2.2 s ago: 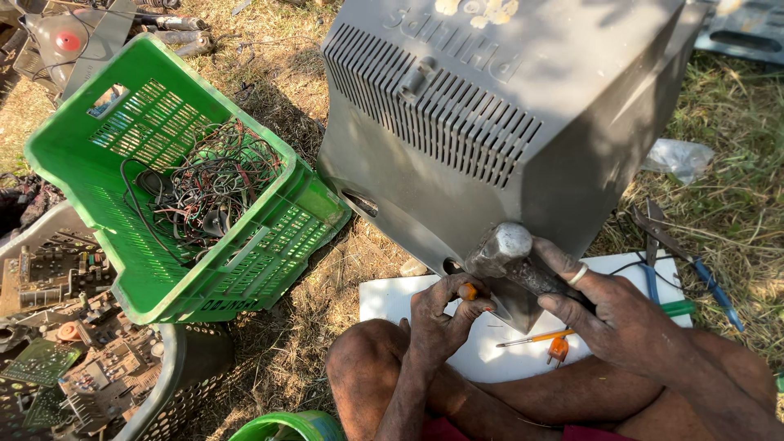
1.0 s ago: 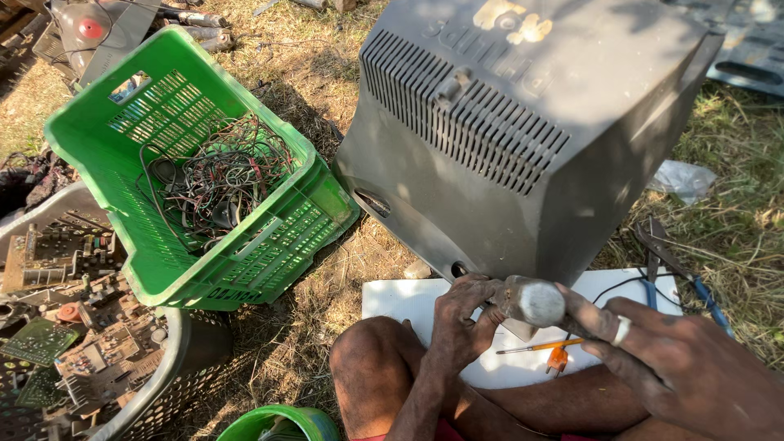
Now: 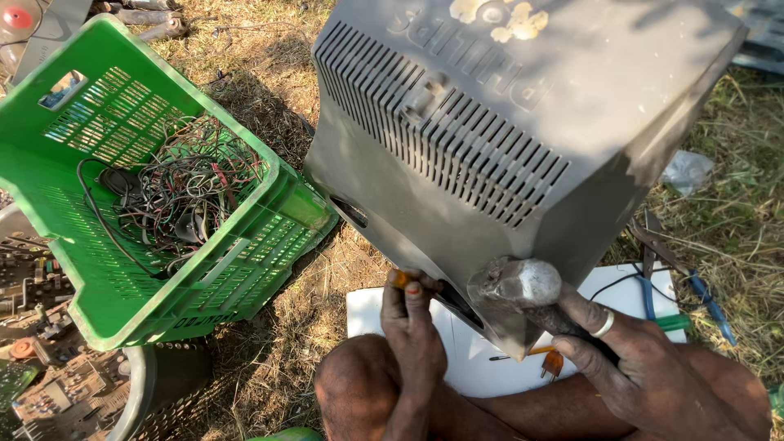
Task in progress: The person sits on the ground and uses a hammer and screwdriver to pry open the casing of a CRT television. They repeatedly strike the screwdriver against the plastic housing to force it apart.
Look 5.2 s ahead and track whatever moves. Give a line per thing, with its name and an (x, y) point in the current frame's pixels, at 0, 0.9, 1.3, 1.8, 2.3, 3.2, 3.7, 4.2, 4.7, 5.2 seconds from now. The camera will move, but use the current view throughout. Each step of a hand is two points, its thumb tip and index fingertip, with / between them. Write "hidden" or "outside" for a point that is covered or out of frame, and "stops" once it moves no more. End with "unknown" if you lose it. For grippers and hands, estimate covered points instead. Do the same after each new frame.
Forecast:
steel-headed hammer with dark handle: (539, 304) (529, 286) (523, 288) (518, 292) (518, 292) (545, 285) (536, 277) (529, 275) (552, 301) (566, 294)
orange-handled screwdriver: (403, 281) (442, 298) (439, 309) (441, 303) (446, 290) (470, 309) (477, 330) (453, 306) (444, 321) (417, 290)
left hand: (442, 300)/(444, 299) (440, 322)/(460, 284) (458, 318)/(446, 297) (450, 314)/(457, 291) (455, 303)/(461, 291) (476, 320)/(477, 303) (492, 340)/(489, 323) (460, 309)/(467, 304) (452, 312)/(453, 304) (442, 297)/(450, 298)
right hand: (565, 346)/(553, 292) (550, 332)/(551, 275) (545, 332)/(548, 272) (542, 337)/(542, 274) (541, 338)/(540, 273) (579, 342)/(553, 281) (569, 333)/(556, 279) (560, 327)/(549, 268) (577, 341)/(565, 282) (589, 345)/(581, 299)

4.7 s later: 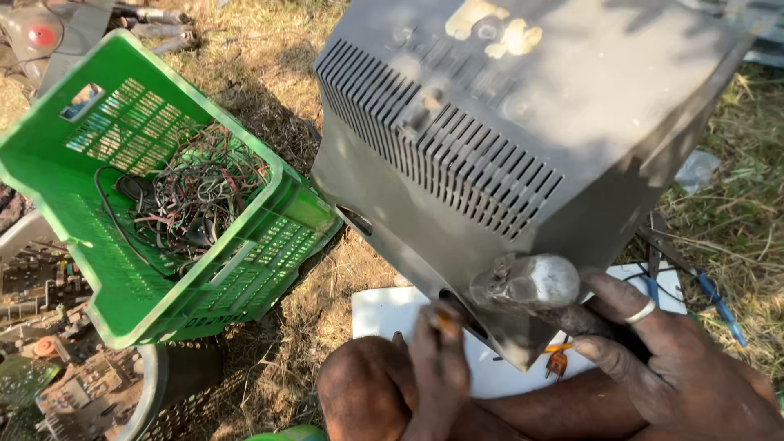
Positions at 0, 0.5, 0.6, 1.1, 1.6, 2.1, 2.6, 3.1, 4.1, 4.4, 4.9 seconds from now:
steel-headed hammer with dark handle: (551, 300) (567, 293) (573, 294) outside (701, 355) (573, 346) (568, 343) (558, 310) (542, 301) (541, 289) (552, 280)
orange-handled screwdriver: (445, 321) (419, 290) (435, 295) (601, 350) (480, 327) (463, 334) (450, 310) (470, 311) (497, 341) (465, 313) outside
grey Philips CRT television: (505, 159) (500, 149) (504, 149) (531, 172) (531, 172) (528, 172) (522, 174) (526, 164) (521, 168) (520, 166) (531, 178)
left hand: (453, 311)/(454, 304) (443, 297)/(451, 298) (459, 289)/(458, 282) outside (489, 342)/(495, 304) (481, 344)/(473, 323) (476, 320)/(466, 302) (478, 321)/(474, 288) (480, 337)/(483, 333) (488, 332)/(491, 331) outside/(370, 390)
right hand: (577, 339)/(565, 281) (590, 344)/(583, 298) (598, 347)/(596, 297) outside (692, 397)/(683, 347) (590, 401)/(591, 357) (587, 394)/(594, 350) (595, 362)/(585, 296) (582, 350)/(573, 290) (576, 348)/(569, 290) (564, 327)/(568, 260)

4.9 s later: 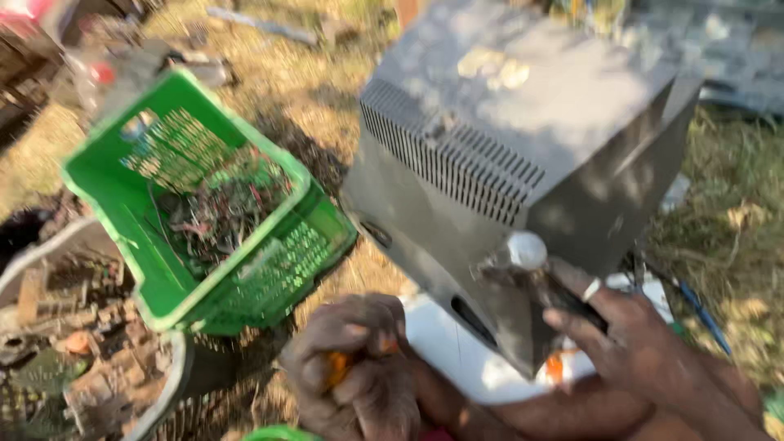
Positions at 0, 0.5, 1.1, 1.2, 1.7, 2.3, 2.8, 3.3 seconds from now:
steel-headed hammer with dark handle: (534, 272) (531, 293) (535, 295) (533, 295) (533, 296) (532, 294) (567, 339) (597, 310)
orange-handled screwdriver: (334, 366) (467, 313) (478, 314) (477, 313) (475, 314) (478, 313) (486, 318) (495, 323)
left hand: (351, 344)/(380, 308) (468, 327)/(481, 314) (489, 325)/(490, 313) (486, 322)/(488, 312) (487, 324)/(490, 315) (490, 326)/(493, 317) (507, 334)/(509, 319) (501, 332)/(501, 327)
right hand: (545, 312)/(547, 256) (553, 340)/(553, 284) (555, 345)/(554, 287) (556, 345)/(555, 289) (556, 345)/(552, 290) (560, 344)/(557, 288) (599, 383)/(592, 349) (617, 368)/(627, 314)

